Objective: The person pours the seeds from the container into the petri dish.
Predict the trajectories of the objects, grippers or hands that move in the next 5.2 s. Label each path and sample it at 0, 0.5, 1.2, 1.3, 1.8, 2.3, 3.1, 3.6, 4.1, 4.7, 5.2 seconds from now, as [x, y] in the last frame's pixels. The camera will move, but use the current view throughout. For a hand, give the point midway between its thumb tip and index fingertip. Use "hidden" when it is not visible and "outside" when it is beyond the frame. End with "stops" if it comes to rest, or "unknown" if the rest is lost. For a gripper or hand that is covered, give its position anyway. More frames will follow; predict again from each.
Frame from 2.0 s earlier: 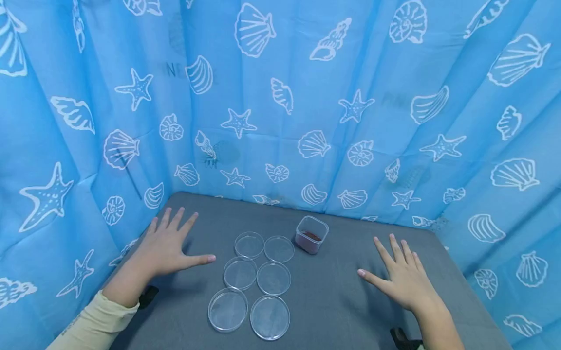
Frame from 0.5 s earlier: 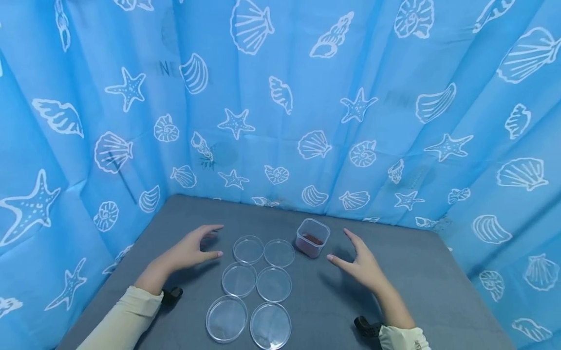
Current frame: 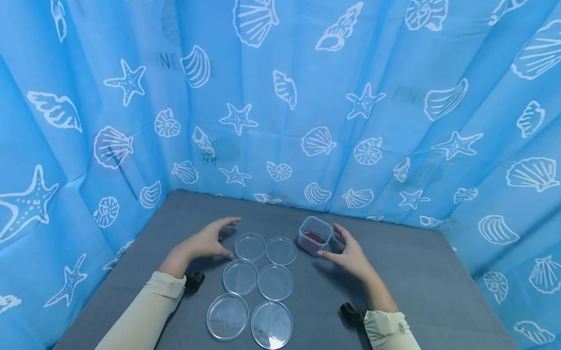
clear square plastic seed container: [315, 235] [315, 235] [314, 235] [314, 235] [315, 234] [308, 229] [284, 227] [271, 228] [270, 226] stops
left hand: [243, 237] [249, 242] stops
right hand: [333, 238] [329, 235] [327, 234] [327, 234] [327, 234] [320, 230] [296, 227] [280, 227] [276, 226] stops

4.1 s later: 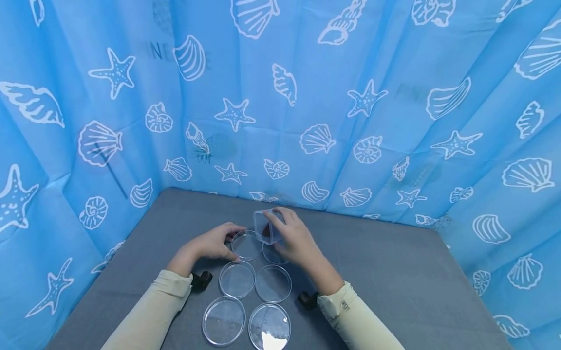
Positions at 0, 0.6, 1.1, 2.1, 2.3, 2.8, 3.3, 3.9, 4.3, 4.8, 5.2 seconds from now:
clear square plastic seed container: [267, 227] [264, 226] [264, 226] [320, 227] [330, 232] [334, 236] stops
right hand: [274, 227] [267, 225] [269, 226] [335, 226] [343, 230] [347, 234] [314, 233] [292, 248] stops

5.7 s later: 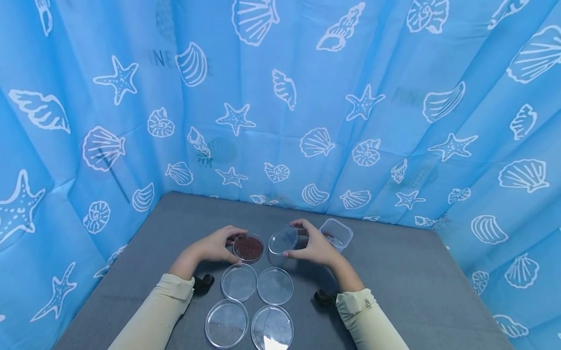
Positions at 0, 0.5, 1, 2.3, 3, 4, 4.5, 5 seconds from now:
clear round petri dish lid: [283, 240] [288, 235] [277, 244] [249, 246] stops
right hand: [293, 238] [291, 234] [278, 245] [259, 246] [260, 246] [258, 250] [264, 247] [307, 233]

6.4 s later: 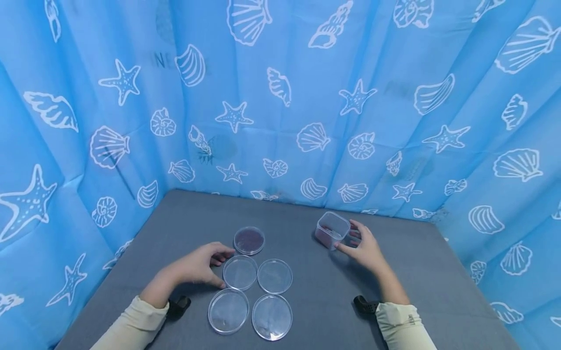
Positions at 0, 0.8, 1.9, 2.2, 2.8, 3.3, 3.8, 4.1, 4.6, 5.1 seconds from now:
clear square plastic seed container: [332, 230] [332, 230] [294, 234] [278, 241] [262, 248] [257, 246] stops
right hand: [349, 231] [346, 230] [307, 235] [291, 241] [275, 247] [266, 247] [262, 247] stops

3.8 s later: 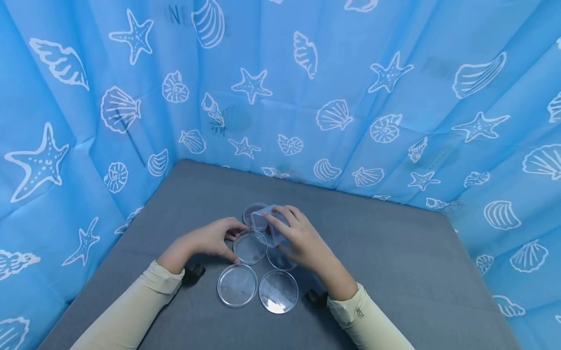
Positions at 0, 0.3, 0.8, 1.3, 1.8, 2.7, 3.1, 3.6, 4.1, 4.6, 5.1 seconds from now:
clear square plastic seed container: [267, 225] [267, 225] [265, 226] [266, 225] [285, 222] [331, 221] stops
clear round petri dish lid: [282, 253] [282, 253] [282, 253] [282, 253] [282, 253] [282, 253] [282, 253] [282, 253] [285, 253] [286, 252] [290, 241]
right hand: [275, 229] [271, 230] [270, 230] [272, 229] [299, 222] [346, 217] [319, 228] [300, 254] [296, 255] [298, 254] [299, 240]

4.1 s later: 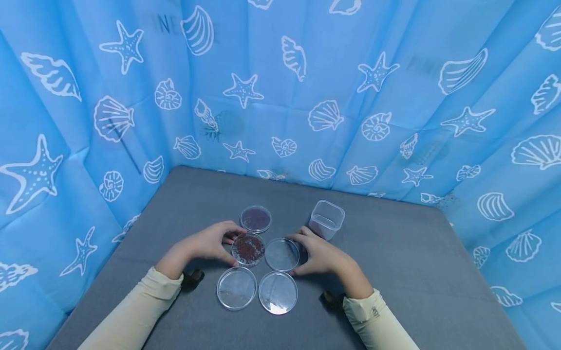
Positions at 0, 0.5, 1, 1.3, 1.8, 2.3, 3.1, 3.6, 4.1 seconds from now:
clear round petri dish lid: [282, 254] [283, 252] [287, 242] [293, 239] [281, 242] [262, 248] [248, 248] stops
right hand: [293, 255] [295, 254] [296, 240] [293, 239] [281, 241] [273, 250] [262, 251] [262, 251] [279, 244]

